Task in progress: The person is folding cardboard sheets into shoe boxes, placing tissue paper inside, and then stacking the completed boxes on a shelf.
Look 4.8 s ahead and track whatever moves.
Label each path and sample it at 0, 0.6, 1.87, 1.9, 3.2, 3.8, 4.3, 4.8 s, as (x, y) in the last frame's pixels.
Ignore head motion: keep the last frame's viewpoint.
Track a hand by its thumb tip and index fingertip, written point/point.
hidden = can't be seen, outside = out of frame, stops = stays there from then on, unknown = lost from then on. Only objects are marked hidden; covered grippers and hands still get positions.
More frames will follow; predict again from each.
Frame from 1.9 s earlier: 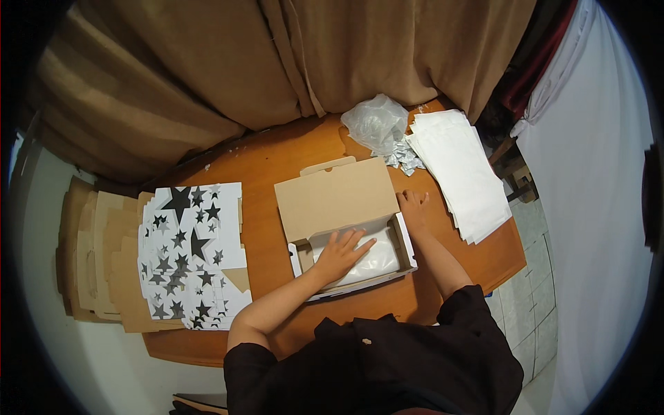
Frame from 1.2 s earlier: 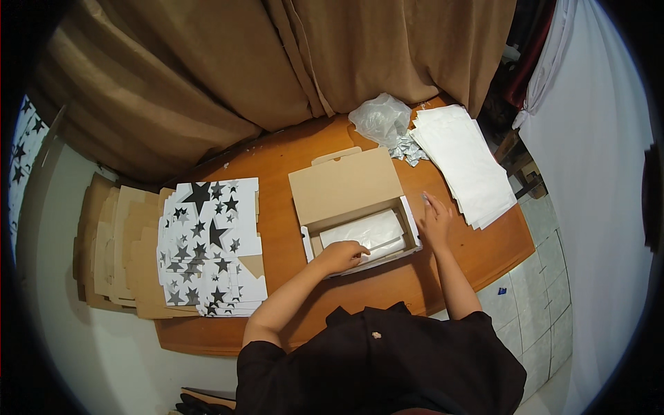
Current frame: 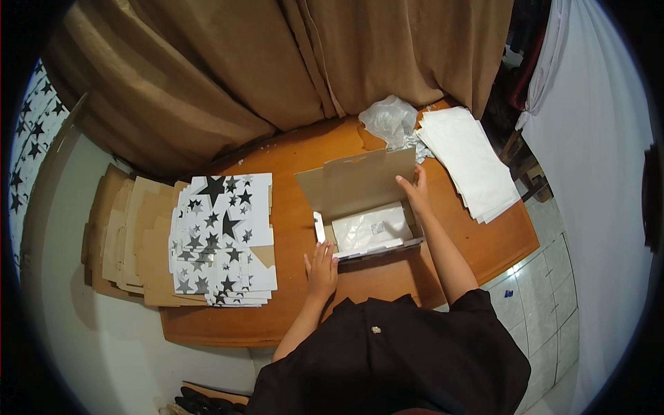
left hand: (335, 259)/(333, 247) (364, 264)/(362, 253) (345, 246)/(341, 237) (345, 247)/(341, 237) (367, 252)/(369, 241) (372, 249)/(368, 242) (373, 246)/(369, 238) (374, 244)/(362, 224)
right hand: (398, 178)/(411, 162) (397, 230)/(430, 201) (398, 242)/(410, 228) (398, 242)/(410, 228) (386, 250)/(383, 244) (385, 248)/(382, 244) (384, 247)/(382, 241) (383, 243)/(383, 233)

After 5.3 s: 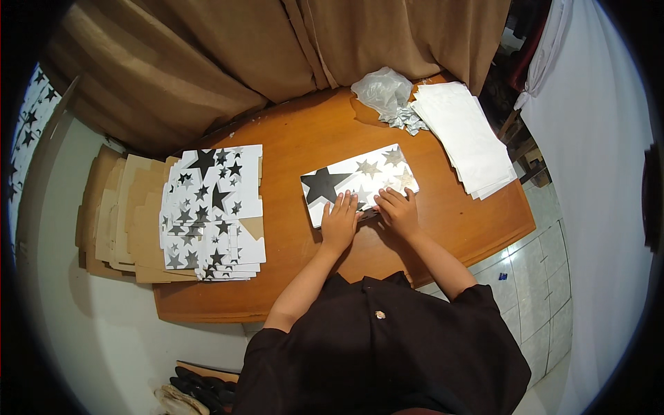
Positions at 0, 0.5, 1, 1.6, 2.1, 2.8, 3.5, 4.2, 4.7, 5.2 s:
star-patterned shoe box: (360, 185) (327, 210) (312, 219) (158, 391) hidden hidden hidden hidden hidden hidden
left hand: (360, 215)/(353, 197) (297, 232)/(290, 217) (316, 254)/(303, 239) outside/(201, 402) unknown
right hand: (377, 208)/(378, 199) (387, 214)/(389, 198) (353, 254)/(355, 218) (259, 390)/(225, 368) unknown

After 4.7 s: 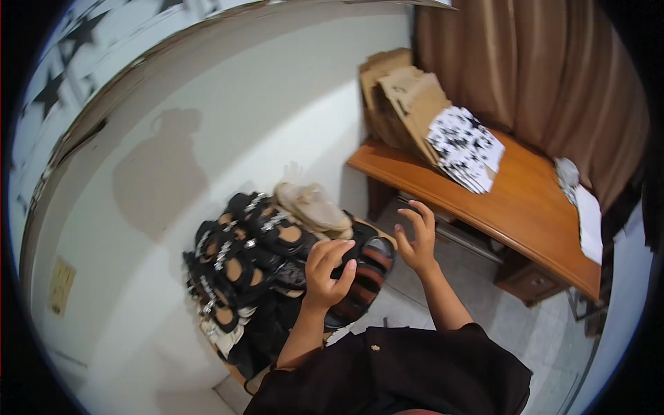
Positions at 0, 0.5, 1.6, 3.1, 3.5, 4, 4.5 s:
star-patterned shoe box: (468, 147) (468, 147) (466, 156) (503, 138) (514, 181) (509, 203) (511, 211)
left hand: (351, 263)/(352, 248) (480, 220)/(478, 218) (479, 208)/(485, 199) (478, 111)/(476, 117) (473, 133)/(479, 137) (489, 166)/(492, 178) (492, 173)/(496, 181)
right hand: (400, 230)/(403, 215) (486, 232)/(487, 226) (495, 204)/(498, 200) (528, 201)/(524, 202) (555, 222)/(552, 214) (544, 221)/(538, 220) (549, 222)/(544, 218)

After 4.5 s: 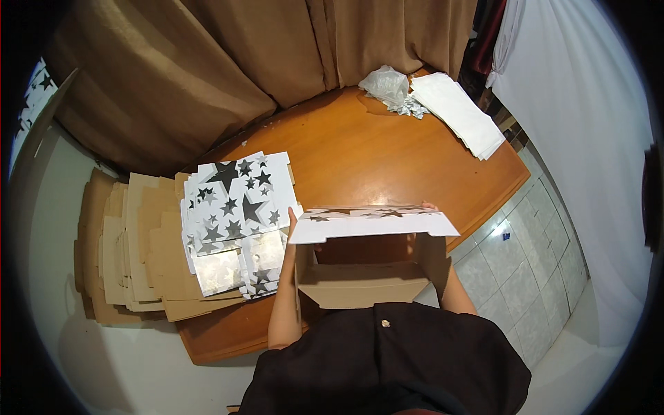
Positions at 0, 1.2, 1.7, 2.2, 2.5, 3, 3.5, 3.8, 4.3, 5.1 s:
star-patterned shoe box: (370, 252) (379, 231) (377, 232) (385, 231) (382, 229) (384, 232) (380, 229) (381, 229) (380, 232) (384, 241)
left hand: (299, 222)/(314, 223) (309, 237)/(323, 229) (305, 236)/(305, 229) (353, 226)/(351, 205) (342, 209)/(321, 182) (350, 253)/(344, 234) (353, 262)/(346, 231) (334, 251)/(329, 229) (298, 234)/(287, 214) (337, 236)/(321, 217)
right hand: (431, 211)/(419, 210) (443, 234)/(438, 213) (430, 238)/(427, 235) (430, 248)/(434, 233) (429, 248)/(432, 229) (434, 246)/(433, 235) (422, 235)/(420, 237) (420, 241)/(418, 240) (421, 250)/(423, 232) (417, 251)/(428, 230)

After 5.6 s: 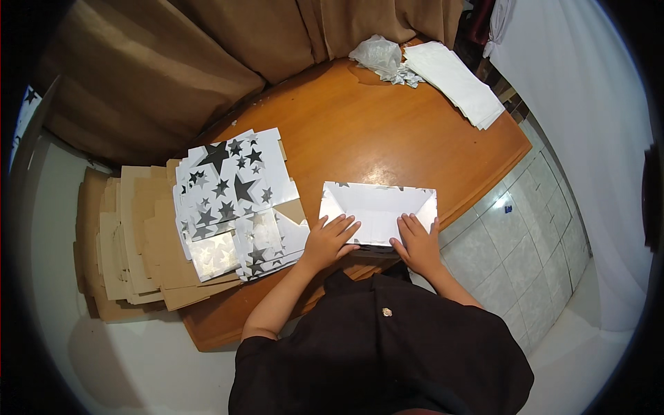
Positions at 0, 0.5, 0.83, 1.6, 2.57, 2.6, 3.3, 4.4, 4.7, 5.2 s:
star-patterned shoe box: (378, 217) (376, 219) (376, 219) (387, 178) (387, 181) (385, 181) (400, 167) (398, 137) (399, 139) (393, 137)
white tissue paper sheet: (456, 83) (456, 83) (456, 83) (456, 83) (456, 83) (456, 83) (456, 83) (457, 80) (458, 82) (432, 144)
left hand: (357, 249)/(358, 224) (348, 244)/(342, 226) (322, 245)/(316, 241) (388, 198)/(380, 168) (376, 235)/(379, 223) (375, 233)/(376, 222) (409, 217)/(408, 207) (407, 194)/(411, 182) (411, 194)/(412, 184) (385, 160)/(369, 152)
right hand: (398, 237)/(402, 224) (397, 232)/(403, 221) (402, 230)/(407, 215) (432, 193)/(419, 183) (464, 172)/(478, 166) (461, 175)/(475, 167) (432, 168)/(434, 151) (467, 131)/(468, 132) (459, 132)/(459, 131) (404, 199)/(402, 195)

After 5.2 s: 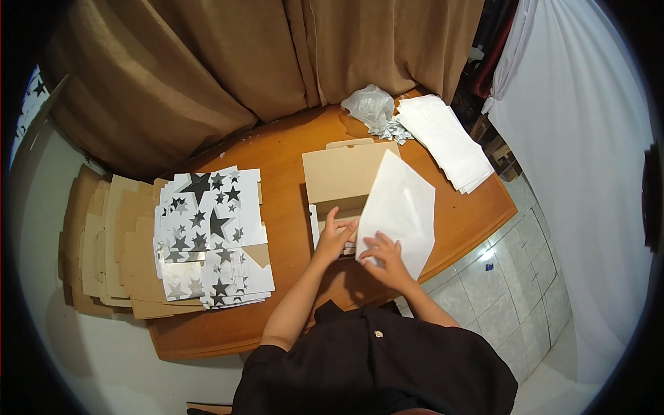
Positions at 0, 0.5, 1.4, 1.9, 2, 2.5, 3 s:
white tissue paper sheet: (397, 216) (363, 217) (366, 217) (361, 224) (358, 223) (355, 220) (359, 228)
left hand: (350, 223)/(339, 210) (325, 239)/(311, 218) (371, 237)/(382, 228) (368, 244)/(371, 243) (363, 248)/(363, 247) (381, 245)/(394, 232) (376, 226)/(378, 226)
right hand: (365, 264)/(363, 259) (363, 258)/(365, 239) (398, 239)/(403, 223) (397, 256)/(393, 251) (393, 256)/(389, 253) (389, 255)/(386, 251) (394, 247)/(390, 238)

